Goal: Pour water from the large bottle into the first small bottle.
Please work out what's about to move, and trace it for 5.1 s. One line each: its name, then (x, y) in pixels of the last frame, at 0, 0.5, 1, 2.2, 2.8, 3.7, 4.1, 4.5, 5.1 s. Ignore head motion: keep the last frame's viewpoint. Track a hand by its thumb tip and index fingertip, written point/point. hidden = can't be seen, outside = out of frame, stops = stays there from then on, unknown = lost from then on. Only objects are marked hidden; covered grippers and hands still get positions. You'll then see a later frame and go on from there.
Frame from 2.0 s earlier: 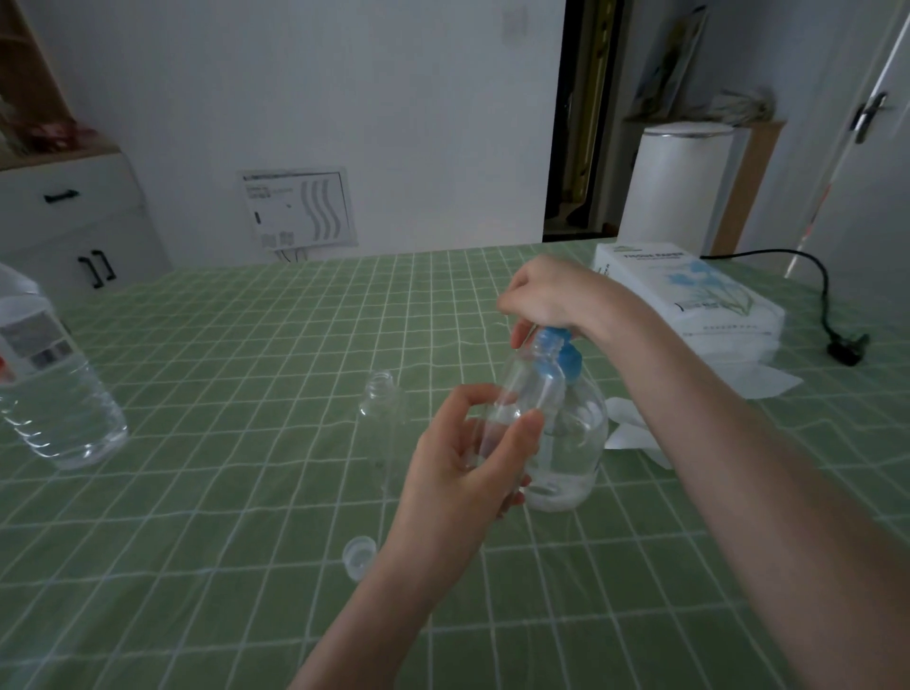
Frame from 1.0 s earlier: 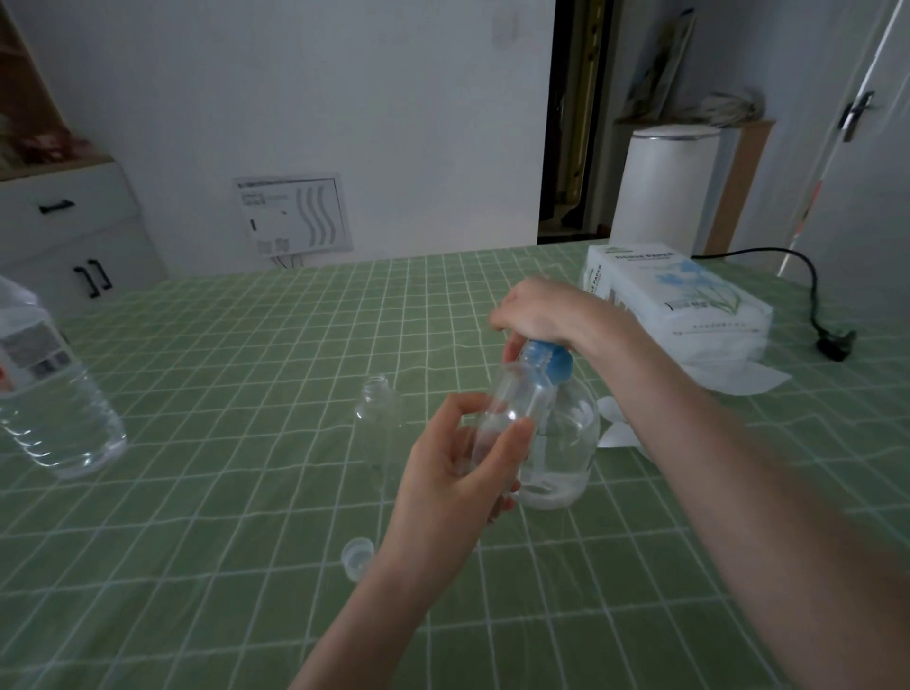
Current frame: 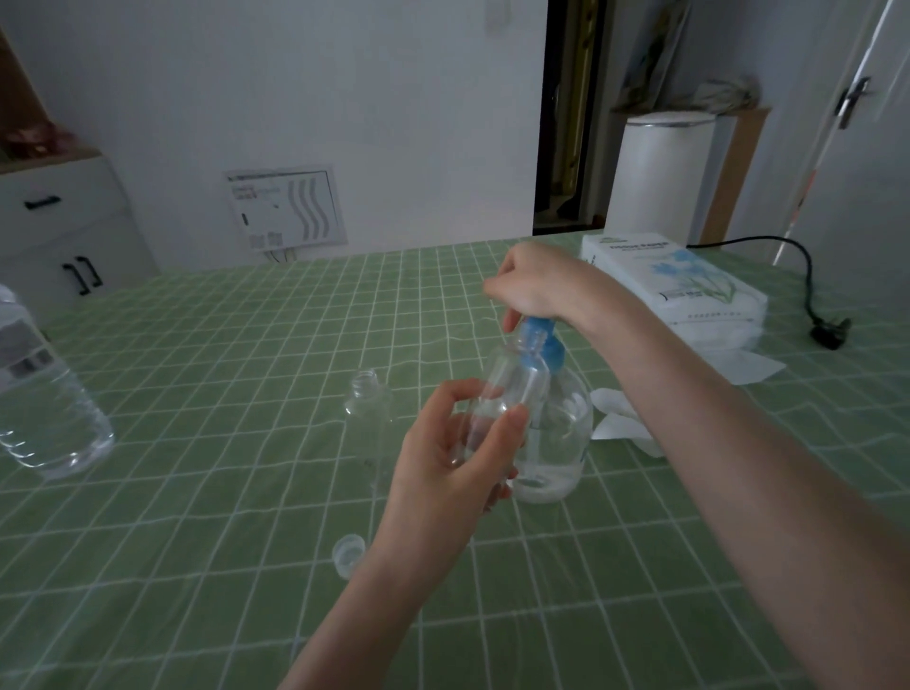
right hand: (488, 286)/(492, 297) (487, 306)/(491, 316) (483, 299)/(489, 310) (483, 291)/(488, 304) (482, 299)/(489, 308) (480, 300)/(486, 310) (484, 301)/(487, 310) (480, 311)/(485, 317) (483, 299)/(485, 309)

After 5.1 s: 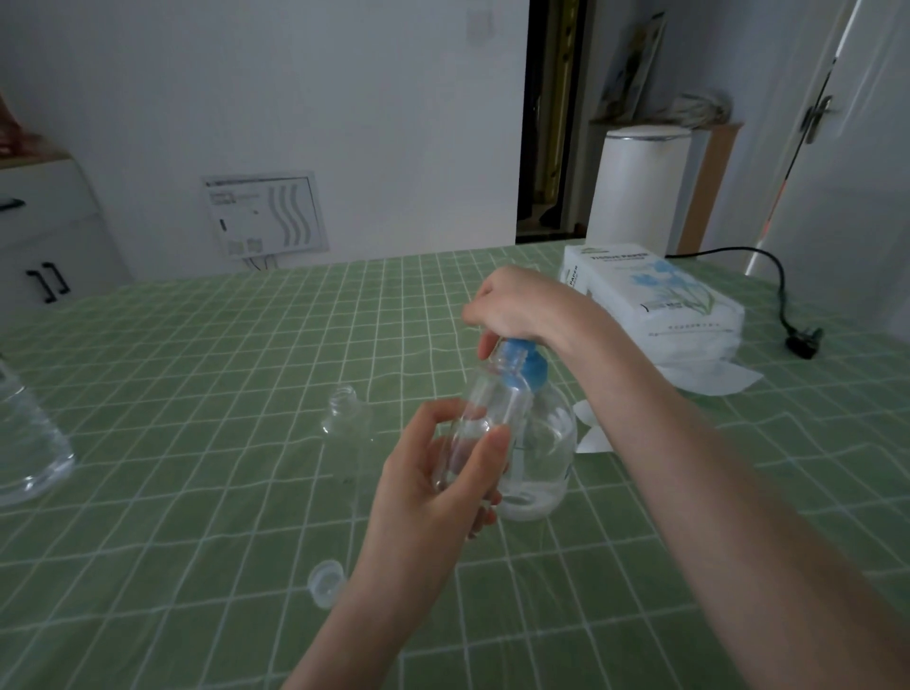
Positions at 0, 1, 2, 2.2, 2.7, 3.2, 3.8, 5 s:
right hand: (465, 311)/(467, 322) (468, 322)/(473, 329) (469, 307)/(477, 322) (456, 313)/(464, 322) (460, 313)/(470, 320) (463, 308)/(470, 319) (464, 320)/(471, 327) (461, 329)/(469, 331)

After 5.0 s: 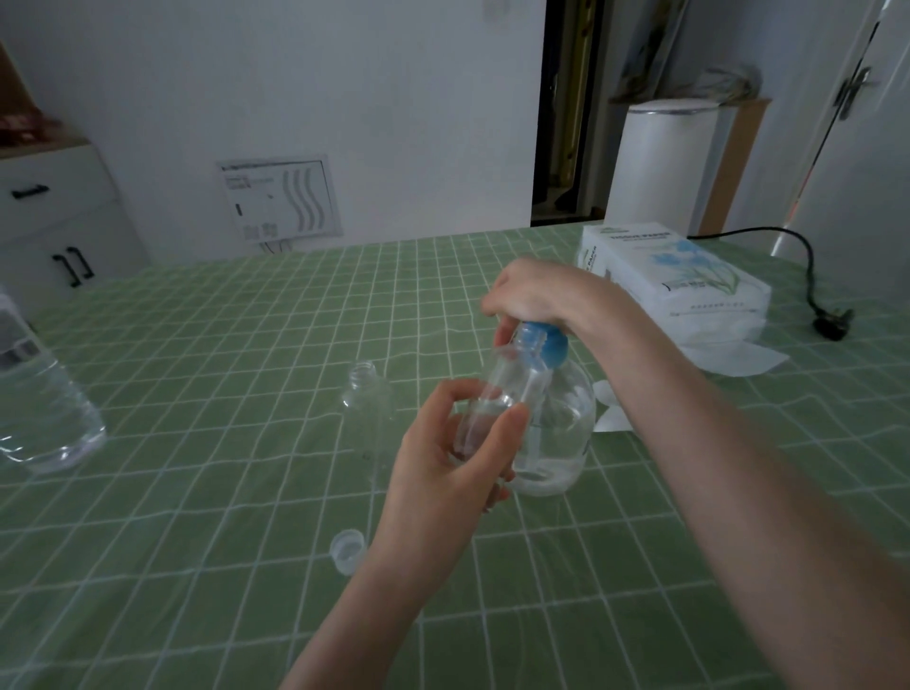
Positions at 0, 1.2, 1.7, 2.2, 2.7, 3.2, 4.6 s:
right hand: (479, 307)/(486, 309) (483, 291)/(490, 295) (484, 284)/(489, 290) (480, 288)/(488, 298) (481, 299)/(490, 306) (480, 294)/(488, 300) (479, 299)/(487, 309)

